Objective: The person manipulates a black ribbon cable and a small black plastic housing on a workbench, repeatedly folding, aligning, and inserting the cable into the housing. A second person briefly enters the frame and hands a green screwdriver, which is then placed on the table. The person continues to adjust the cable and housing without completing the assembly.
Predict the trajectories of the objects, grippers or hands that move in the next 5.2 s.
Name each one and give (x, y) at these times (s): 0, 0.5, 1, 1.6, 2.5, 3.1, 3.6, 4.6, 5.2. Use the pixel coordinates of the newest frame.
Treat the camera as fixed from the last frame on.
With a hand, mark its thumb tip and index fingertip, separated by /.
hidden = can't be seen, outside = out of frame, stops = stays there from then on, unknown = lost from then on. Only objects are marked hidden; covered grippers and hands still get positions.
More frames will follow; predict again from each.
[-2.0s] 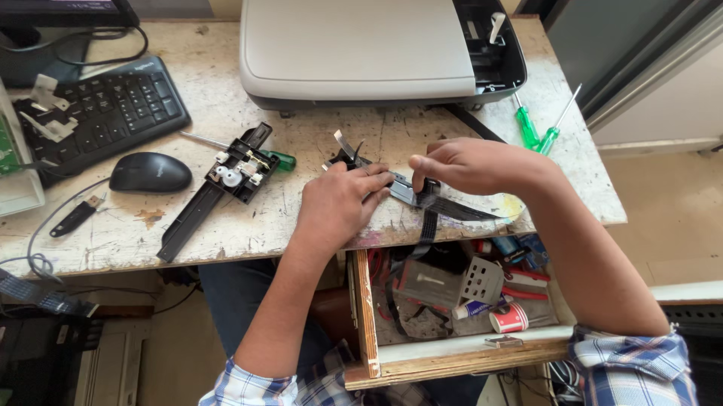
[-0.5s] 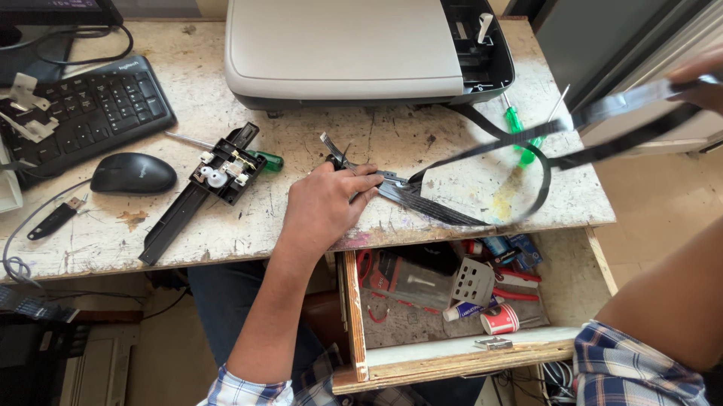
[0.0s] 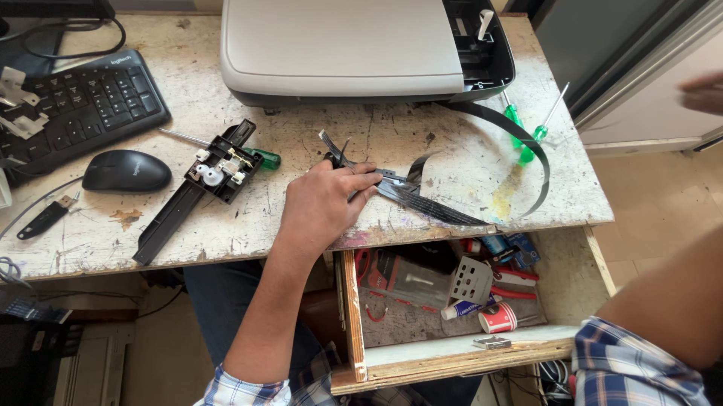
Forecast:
black ribbon cable: (538, 152) (532, 205) (429, 194) (442, 187) (497, 156) (572, 167) (521, 150) (538, 146) (440, 191)
right hand: (625, 87)/(626, 76) (498, 188)/(499, 156) (441, 206)/(446, 192) (452, 200)/(453, 184) (507, 159)/(527, 148) (657, 182)/(664, 143) (665, 101)/(670, 83) (545, 79)/(532, 75) (452, 205)/(450, 188)

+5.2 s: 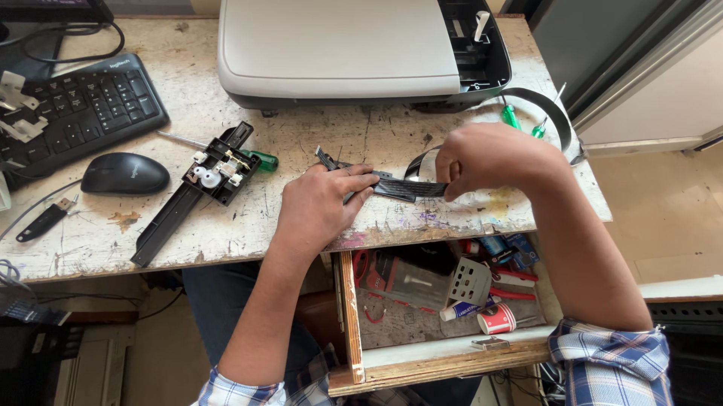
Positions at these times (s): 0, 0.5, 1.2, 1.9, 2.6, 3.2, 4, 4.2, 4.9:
black ribbon cable: (435, 189) (415, 182) (443, 175) (407, 175) (416, 175) (435, 176) (415, 179) (415, 178) (415, 173)
right hand: (447, 203)/(445, 186) (434, 173)/(427, 172) (466, 181)/(458, 163) (424, 165)/(412, 158) (422, 160)/(414, 160) (450, 178)/(453, 163) (437, 176)/(420, 163) (436, 187)/(428, 169) (436, 182)/(429, 173)

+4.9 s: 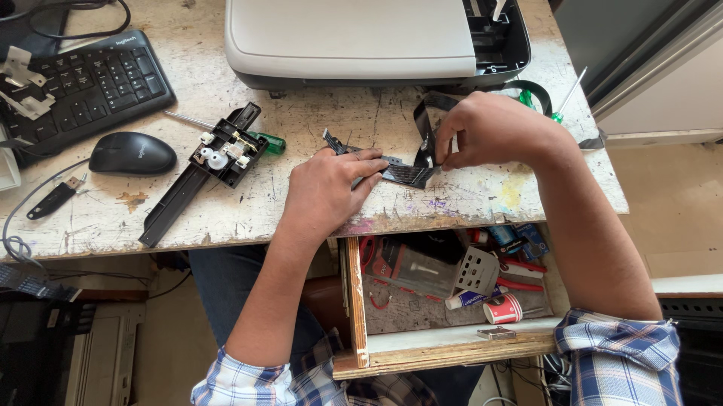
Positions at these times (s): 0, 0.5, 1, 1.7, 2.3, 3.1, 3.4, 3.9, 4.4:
right hand: (447, 168)/(441, 159) (447, 162)/(439, 154) (444, 175)/(443, 161) (442, 172)/(440, 160) (444, 166)/(442, 159) (435, 174)/(432, 158) (430, 178)/(432, 159) (433, 179)/(430, 163) (442, 172)/(415, 144)

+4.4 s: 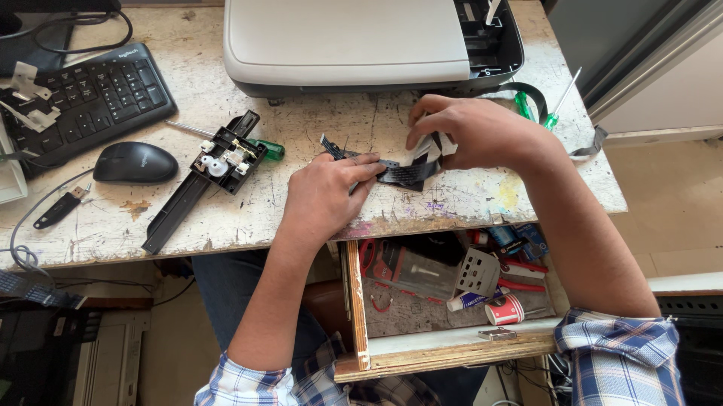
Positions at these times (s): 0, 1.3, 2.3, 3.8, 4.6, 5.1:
black ribbon cable: (425, 167) (549, 124) (526, 137) (578, 120) (529, 86) (499, 95)
small black plastic housing: (378, 169) (374, 167) (365, 171) (367, 160) (365, 159) (361, 159)
left hand: (374, 180)/(381, 168) (357, 174)/(370, 166) (368, 206)/(354, 155) (407, 161)/(408, 128) (398, 175)/(400, 152) (409, 177)/(406, 158)
right hand: (439, 175)/(412, 148) (661, 118)/(654, 109) (657, 124)/(650, 116) (673, 117)/(656, 97) (601, 70)/(598, 49) (568, 63)/(557, 59)

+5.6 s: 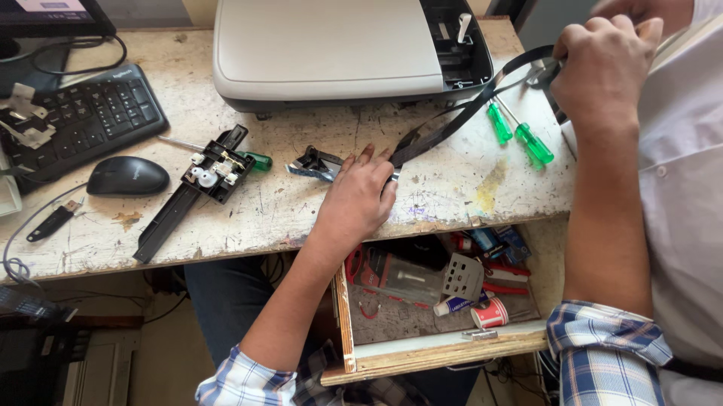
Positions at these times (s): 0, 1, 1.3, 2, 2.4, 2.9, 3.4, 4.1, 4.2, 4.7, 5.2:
black ribbon cable: (474, 104) (408, 191) (387, 197) (394, 195) (408, 193) (417, 195) (409, 189) (414, 177) (416, 175) (432, 172) (438, 176)
small black plastic housing: (342, 168) (275, 154) (281, 151) stops
left hand: (396, 182)/(388, 171) (302, 209)/(317, 190) (302, 211)/(315, 182) (301, 208)/(313, 180) (299, 207)/(313, 182) (296, 208)/(314, 184) (293, 200)/(306, 190) (282, 193)/(293, 191) stops
right hand: (578, 56)/(562, 60) (501, 156)/(481, 138) (400, 186)/(383, 161) (411, 210)/(392, 188) (447, 208)/(432, 179) (533, 223)/(515, 183) (518, 198)/(514, 168) (521, 172)/(529, 158) (526, 160)/(534, 156) (577, 117)/(581, 132) (615, 118)/(600, 146)

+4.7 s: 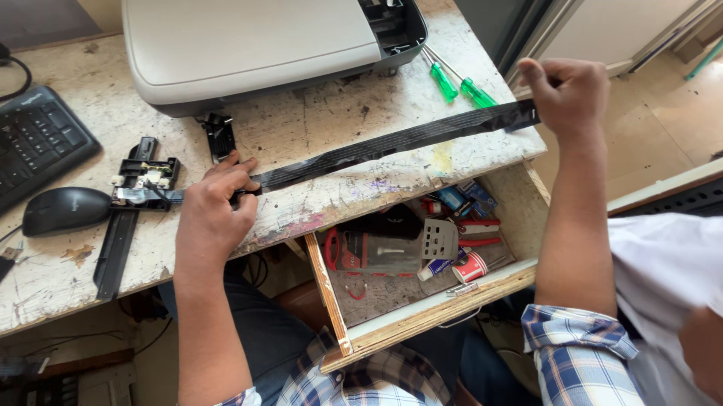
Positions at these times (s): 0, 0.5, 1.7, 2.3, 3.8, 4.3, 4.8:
black ribbon cable: (390, 144) (398, 147) (393, 148) (400, 144) (385, 166) (381, 171) (381, 172)
left hand: (243, 193)/(255, 188) (245, 194)/(257, 189) (246, 193)/(259, 190) (244, 193)/(259, 190) (263, 202)/(265, 197) (277, 221)/(260, 196) (273, 229)/(257, 210)
right hand: (520, 63)/(527, 78) (556, 58)/(548, 89) (520, 117)/(542, 122) (548, 91)/(552, 90) (480, 96)/(502, 114) (349, 191)/(324, 166) (367, 190)/(342, 179)

